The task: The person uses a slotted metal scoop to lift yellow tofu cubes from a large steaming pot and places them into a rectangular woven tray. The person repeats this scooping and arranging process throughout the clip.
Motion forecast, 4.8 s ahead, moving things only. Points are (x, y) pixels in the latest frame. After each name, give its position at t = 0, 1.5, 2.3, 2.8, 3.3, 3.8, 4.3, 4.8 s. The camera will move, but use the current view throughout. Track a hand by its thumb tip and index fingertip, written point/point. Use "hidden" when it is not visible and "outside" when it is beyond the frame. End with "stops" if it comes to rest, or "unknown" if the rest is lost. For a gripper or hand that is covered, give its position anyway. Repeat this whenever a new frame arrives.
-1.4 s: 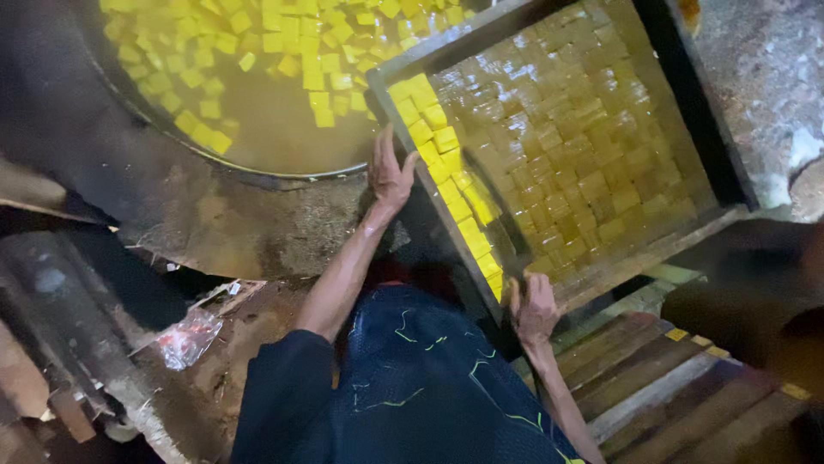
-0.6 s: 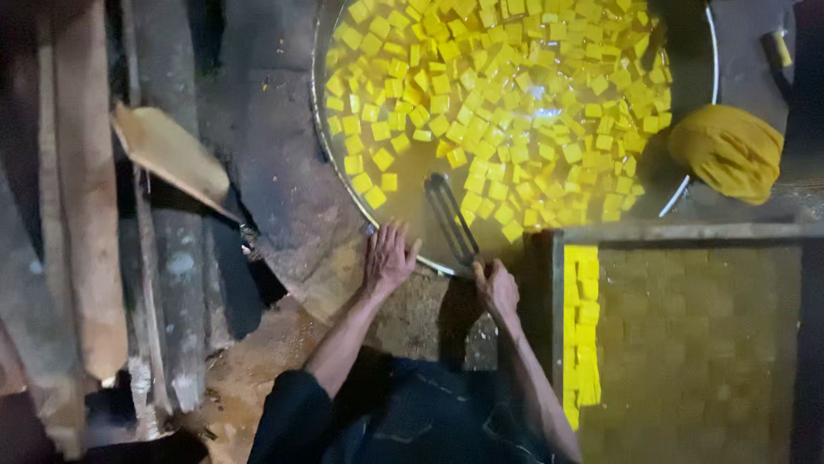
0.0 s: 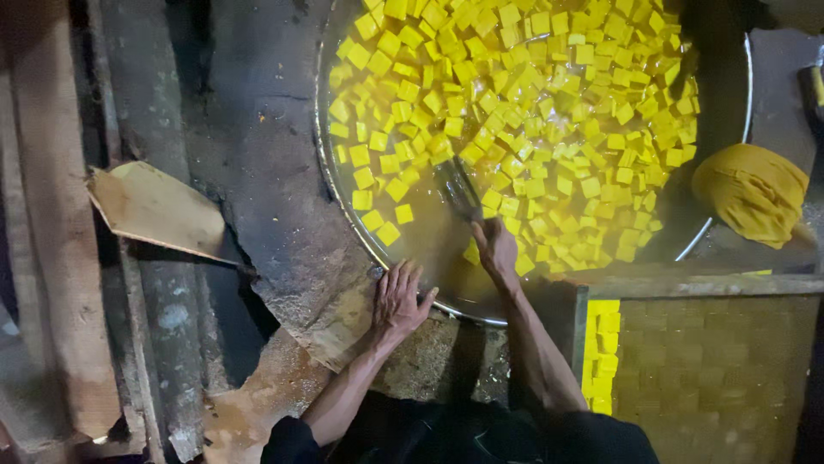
slotted metal scoop: (462, 196) (552, 192) outside outside (626, 430) (449, 261) (409, 213) (451, 238)
scoopful of yellow tofu cubes: hidden (566, 162) outside hidden hidden hidden hidden hidden
left hand: (435, 293)/(419, 268) (418, 284)/(405, 266) (596, 438)/(611, 422) outside (510, 383)/(515, 369) (422, 302)/(413, 277) (417, 303)/(413, 286) (417, 301)/(410, 286)
right hand: (474, 228)/(487, 230) (534, 270)/(540, 264) outside outside outside (476, 311)/(486, 310) (427, 248)/(438, 248) (462, 280)/(475, 282)

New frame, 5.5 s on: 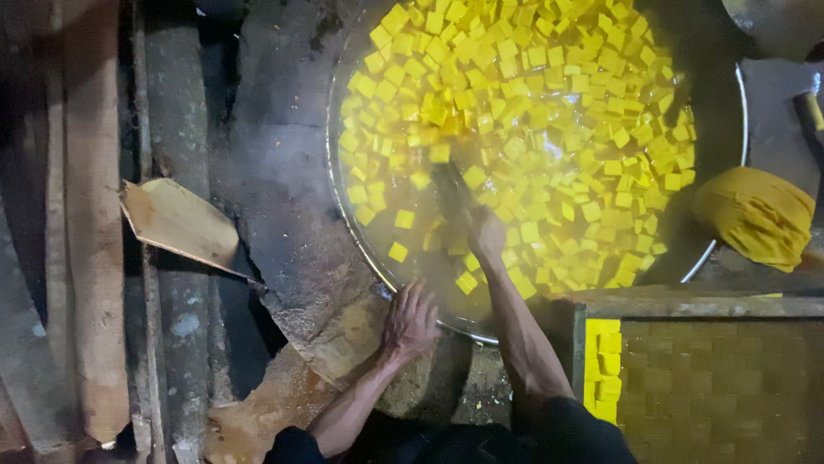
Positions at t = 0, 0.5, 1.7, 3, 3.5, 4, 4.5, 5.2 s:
slotted metal scoop: (455, 191) (457, 247) (554, 288) (669, 446) (668, 422) (659, 452) (571, 332) (457, 234)
scoopful of yellow tofu cubes: hidden hidden (550, 282) (632, 335) (611, 321) (604, 315) (613, 334) (613, 334)
left hand: (435, 311)/(429, 293) (433, 316)/(424, 287) (451, 324)/(447, 301) (628, 321)/(640, 305) (609, 311)/(646, 308) (620, 310)/(636, 303) (470, 285)/(473, 262) (408, 299)/(394, 270)
right hand: (464, 213)/(475, 215) (484, 302)/(491, 300) (584, 381)/(589, 374) outside outside outside (573, 410)/(569, 406) (467, 256)/(480, 257)

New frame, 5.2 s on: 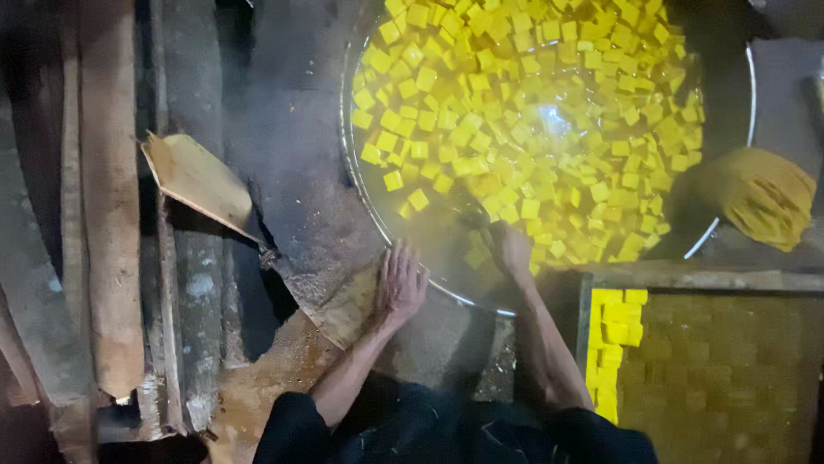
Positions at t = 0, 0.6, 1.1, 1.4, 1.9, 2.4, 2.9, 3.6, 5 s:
slotted metal scoop: (474, 213) (435, 181) (466, 194) (459, 155) (541, 172) (651, 430) (643, 439) (650, 449) (677, 421)
scoopful of yellow tofu cubes: hidden hidden (462, 182) (452, 130) (508, 125) (637, 378) (605, 367) (603, 372) hidden
left hand: (427, 272)/(414, 245) (419, 265)/(409, 242) (418, 266)/(410, 243) (421, 268)/(414, 247) (412, 253)/(407, 239) (558, 316)/(570, 307) (641, 346)/(661, 337) (596, 334)/(621, 337) (489, 272)/(481, 268)
right hand: (484, 235)/(496, 236) (449, 211)/(456, 217) (480, 240)/(487, 242) (474, 195)/(478, 198) (556, 261)/(555, 254) outside outside outside outside

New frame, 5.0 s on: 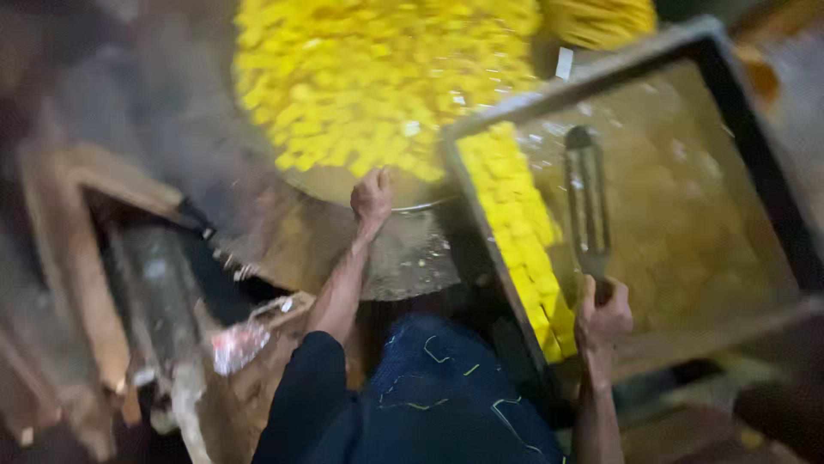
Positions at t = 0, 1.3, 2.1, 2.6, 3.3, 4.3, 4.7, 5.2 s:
slotted metal scoop: (587, 213) (314, 129) (360, 130) (304, 70) (587, 325) (628, 346) (580, 269) (366, 170)
scoopful of yellow tofu cubes: hidden (284, 113) (355, 124) (291, 52) (585, 302) (556, 317) (551, 305) (551, 305)
left hand: (382, 169)/(380, 172) (325, 207)/(316, 199) (328, 215)/(318, 206) (330, 211)/(321, 200) (492, 241)/(497, 219) (564, 329)/(586, 309) (428, 229)/(430, 208) (328, 215)/(310, 197)
right hand: (583, 274)/(599, 272) (338, 142)/(350, 143) (381, 158)/(396, 162) (339, 119)/(346, 123) (606, 396)/(620, 395) (611, 419)/(629, 427) (575, 342)/(587, 344) (392, 200)/(407, 203)

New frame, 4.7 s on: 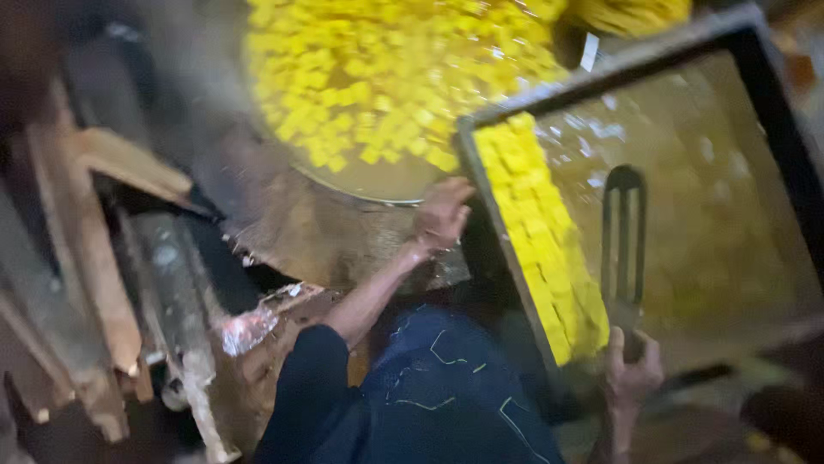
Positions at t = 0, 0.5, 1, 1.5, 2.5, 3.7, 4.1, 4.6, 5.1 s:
slotted metal scoop: (624, 255) (397, 153) (348, 95) (368, 115) (412, 60) (576, 164) (543, 117) (381, 134) (323, 73)
scoopful of yellow tofu cubes: hidden hidden (327, 63) (355, 97) (385, 17) (532, 121) (511, 124) stops
left hand: (464, 213)/(467, 192) (358, 198)/(340, 179) (347, 193)/(331, 178) (346, 189)/(329, 172) (350, 193)/(336, 171) (528, 99)/(545, 87) (357, 156)/(337, 137) (340, 176)/(319, 157) (334, 175)/(315, 158)
right hand: (618, 329)/(631, 332) (424, 184)/(438, 187) (361, 126)/(372, 137) (394, 148)/(408, 151) (446, 129)/(456, 126) (582, 222)/(598, 223) (536, 192)/(548, 191) (405, 165)/(422, 166) (338, 104)/(349, 111)

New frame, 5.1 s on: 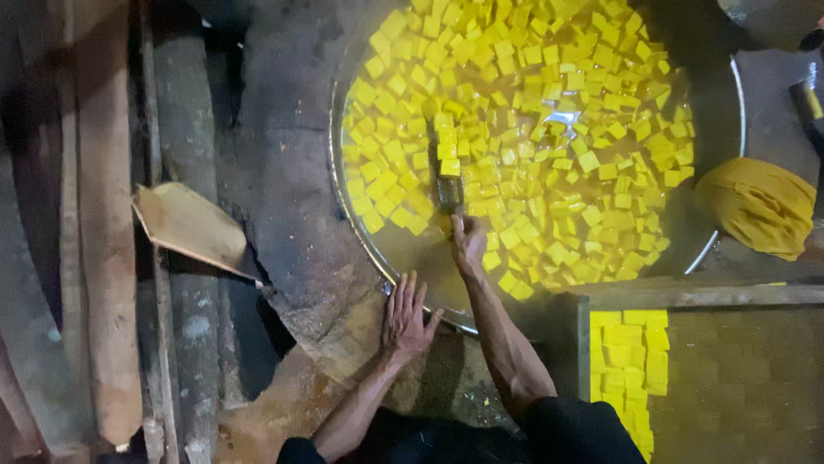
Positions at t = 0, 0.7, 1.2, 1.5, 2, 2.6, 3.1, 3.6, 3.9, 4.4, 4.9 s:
slotted metal scoop: (448, 174) (680, 400) outside outside outside outside (572, 345) (474, 282) (447, 210) (545, 201) outside
scoopful of yellow tofu cubes: (447, 144) (683, 370) (660, 449) (666, 457) (667, 449) hidden hidden hidden hidden hidden hidden
scoopful of yellow tofu cubes: hidden hidden hidden hidden hidden hidden hidden hidden (450, 177) (554, 169) outside
left hand: (438, 309)/(420, 279) (462, 319)/(452, 294) (598, 397)/(604, 374) (638, 412)/(650, 395) (630, 408)/(637, 388) (508, 348)/(511, 334) (437, 313)/(425, 291) (434, 314)/(415, 290) (425, 307)/(407, 284) (425, 298)/(405, 273) (438, 307)/(434, 298)
right hand: (454, 215)/(459, 221) outside outside outside outside outside (583, 423)/(578, 415) (477, 290)/(485, 292) (448, 239)/(446, 252) (547, 274)/(540, 274) outside

